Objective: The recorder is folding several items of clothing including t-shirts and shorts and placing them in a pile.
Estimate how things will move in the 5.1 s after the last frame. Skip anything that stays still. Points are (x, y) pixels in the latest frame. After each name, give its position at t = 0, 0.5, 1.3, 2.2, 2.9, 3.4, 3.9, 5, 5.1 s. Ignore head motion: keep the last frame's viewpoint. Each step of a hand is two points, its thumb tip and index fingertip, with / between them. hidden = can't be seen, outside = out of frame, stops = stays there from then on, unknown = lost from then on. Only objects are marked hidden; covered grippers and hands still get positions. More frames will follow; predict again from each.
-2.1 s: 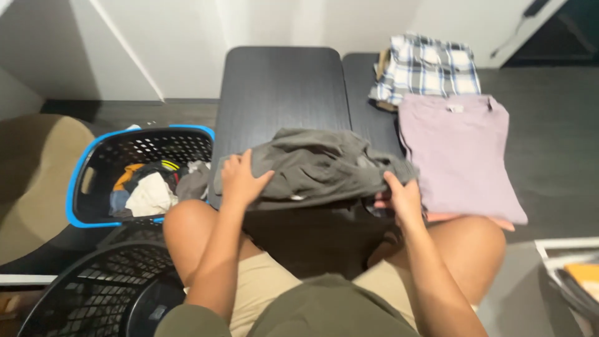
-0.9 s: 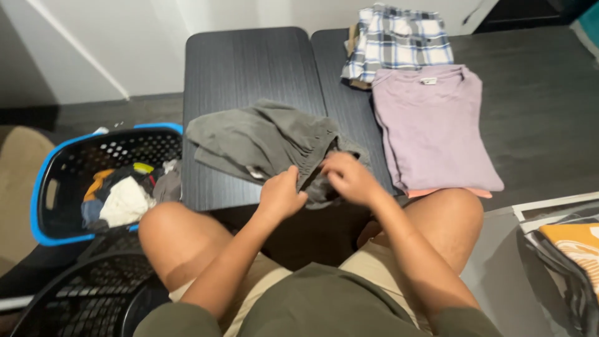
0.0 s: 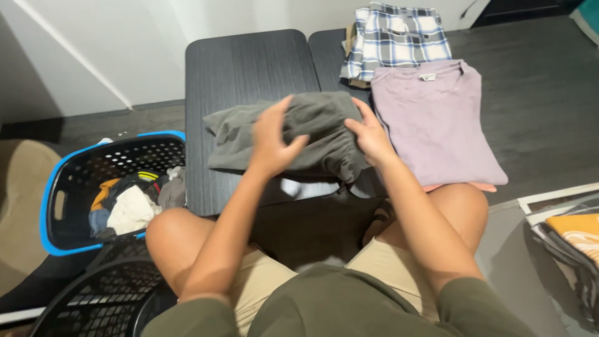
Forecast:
olive gray shorts: (301, 131) (296, 136) (302, 123) (307, 137) (295, 113) (284, 108) (283, 113) (280, 126) (281, 125)
left hand: (306, 139)/(288, 97) (249, 149)/(238, 144) (256, 127)/(242, 115) (258, 138)/(253, 142) (232, 62)/(225, 55) (300, 195)/(293, 180) (325, 181)/(316, 162) (264, 177)/(249, 183) (255, 166)/(250, 169)
right hand: (344, 119)/(345, 99) (357, 152)/(351, 148) (368, 118)/(378, 110) (381, 117)/(375, 114) (375, 105)/(372, 103) (347, 143)/(361, 140) (336, 149)/(337, 145) (346, 120)/(354, 118) (351, 123)/(357, 123)

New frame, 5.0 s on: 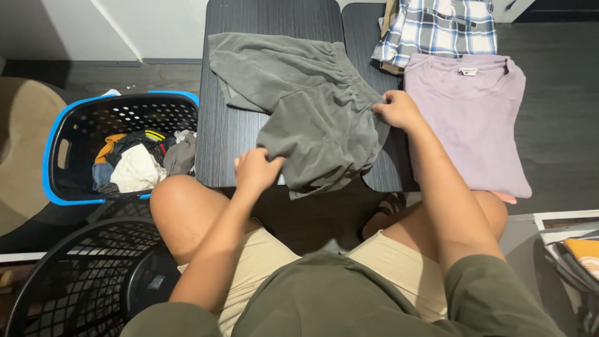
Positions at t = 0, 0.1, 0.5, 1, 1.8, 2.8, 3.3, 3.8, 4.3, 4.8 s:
olive gray shorts: (304, 108) (305, 107) (305, 123) (309, 120) (306, 121) (306, 129) (311, 130) (310, 113) (305, 115) (305, 105)
left hand: (283, 160)/(267, 164) (274, 147)/(269, 149) (255, 146)/(242, 156) (279, 193)/(264, 182) (260, 94)/(249, 81) (229, 123)/(224, 119) (277, 64)/(244, 49) (263, 9)/(253, 3) (295, 68)/(282, 37) (299, 210)/(295, 189)
right hand: (374, 108)/(382, 106) (378, 111)/(384, 112) (378, 157)/(386, 149) (353, 94)/(363, 103) (379, 76)/(374, 77) (386, 79)/(379, 79) (374, 83)/(388, 70) (377, 61)/(387, 52) (349, 95)/(364, 63) (370, 172)/(366, 147)

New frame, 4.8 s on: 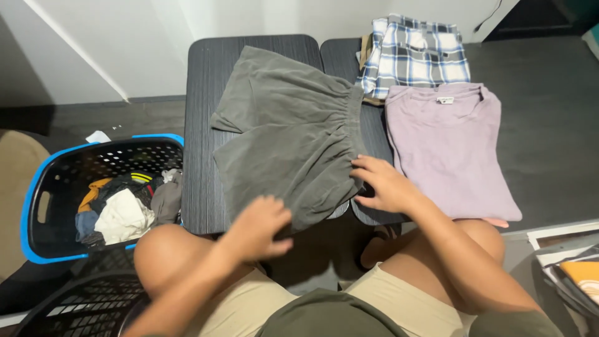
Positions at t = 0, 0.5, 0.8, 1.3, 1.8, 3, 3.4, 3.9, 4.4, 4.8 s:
olive gray shorts: (288, 136) (287, 155) (285, 159) (295, 150) (296, 132) (295, 122) (303, 123) (310, 127) (311, 154) (308, 156)
left hand: (288, 245)/(283, 223) (250, 244)/(251, 239) (243, 247)/(250, 241) (233, 155)/(234, 149) (252, 139)/(233, 137) (249, 46)/(246, 54) (266, 65)/(253, 64) (259, 131)/(252, 126) (268, 133)/(248, 133) (253, 118)/(245, 121)
right hand: (359, 199)/(353, 174) (368, 196)/(366, 188) (365, 220)/(357, 206) (374, 163)/(371, 164) (360, 143)/(367, 144) (365, 141)/(366, 136) (367, 133)/(380, 126) (369, 142)/(377, 134) (380, 127)/(383, 122) (380, 126)/(383, 121)

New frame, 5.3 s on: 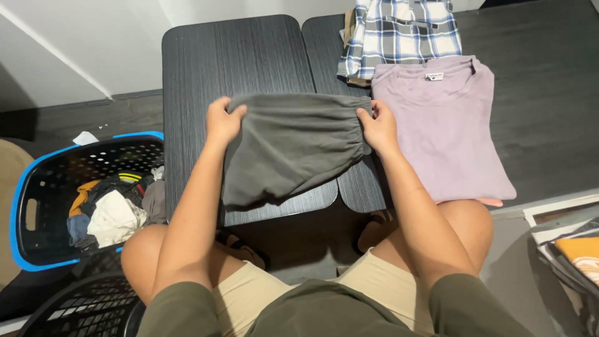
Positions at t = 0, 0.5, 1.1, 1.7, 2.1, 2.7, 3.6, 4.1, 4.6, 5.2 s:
olive gray shorts: (292, 143) (296, 138) (298, 142) (294, 139) (301, 145) (328, 137) (290, 146) (283, 151) (284, 150) (286, 156)
left hand: (246, 111)/(235, 117) (291, 164)/(279, 125) (303, 134)/(293, 100) (305, 195)/(303, 151) (304, 169)/(298, 137) (293, 120)/(272, 96) (265, 111)/(278, 115) (261, 134)/(254, 123) (273, 148)/(253, 144) (270, 143)/(284, 126)
right hand: (358, 110)/(362, 108) (356, 110)/(373, 105) (318, 139)/(332, 105) (355, 126)/(372, 119) (368, 111)/(360, 117) (400, 118)/(390, 116) (258, 140)/(273, 112) (277, 152)/(272, 120) (273, 169)/(269, 123) (309, 119)/(324, 119)

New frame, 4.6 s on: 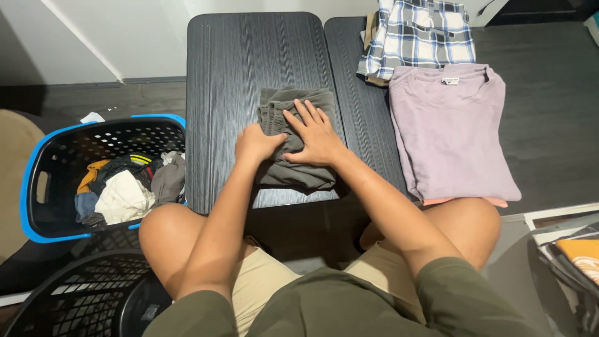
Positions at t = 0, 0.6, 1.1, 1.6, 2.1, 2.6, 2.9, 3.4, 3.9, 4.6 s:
olive gray shorts: (297, 140) (298, 147) (309, 142) (305, 148) (306, 154) (332, 161) (383, 145) (499, 20) (437, 52) (437, 45)
left hand: (285, 138)/(263, 133) (283, 133)/(297, 117) (287, 114)/(274, 96) (289, 141)/(261, 141) (273, 146)/(278, 147) (293, 149)/(304, 148) (344, 132)/(351, 122) (461, 4)/outside (414, 41)/(404, 35) (434, 61)/(429, 26)
right hand: (286, 159)/(284, 112) (324, 111)/(336, 112) (330, 126)/(331, 123) (327, 127)/(327, 129) (339, 131)/(337, 135) (366, 147)/(361, 132) (428, 134)/(422, 114) (564, 1)/outside (489, 37)/(497, 33) (446, 56)/(472, 24)

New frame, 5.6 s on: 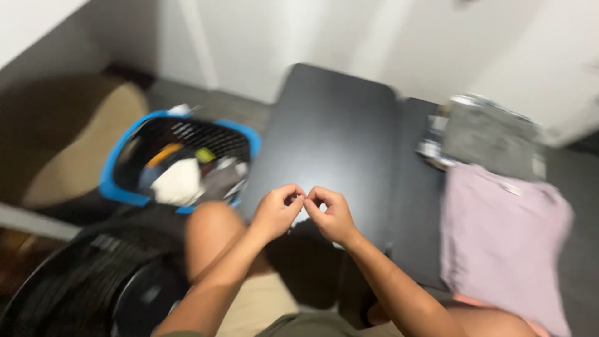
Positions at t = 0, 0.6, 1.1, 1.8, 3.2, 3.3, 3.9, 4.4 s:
cream white garment: (178, 182) (178, 182) (187, 170) (160, 149) (319, 199) (324, 206) (350, 208) (363, 194)
left hand: (303, 196)/(302, 197) (198, 161)/(196, 163) (201, 164)/(192, 162) (133, 129)/(126, 109) (327, 268)/(328, 257) (343, 295)/(342, 286) (350, 214)/(338, 190) (294, 137)/(288, 134)
right hand: (305, 202)/(310, 208) (238, 193)/(241, 199) (260, 206)/(258, 208) (263, 204)/(257, 208) (400, 206)/(403, 201) (418, 214)/(418, 212) (407, 236)/(416, 227) (460, 162)/(449, 160)

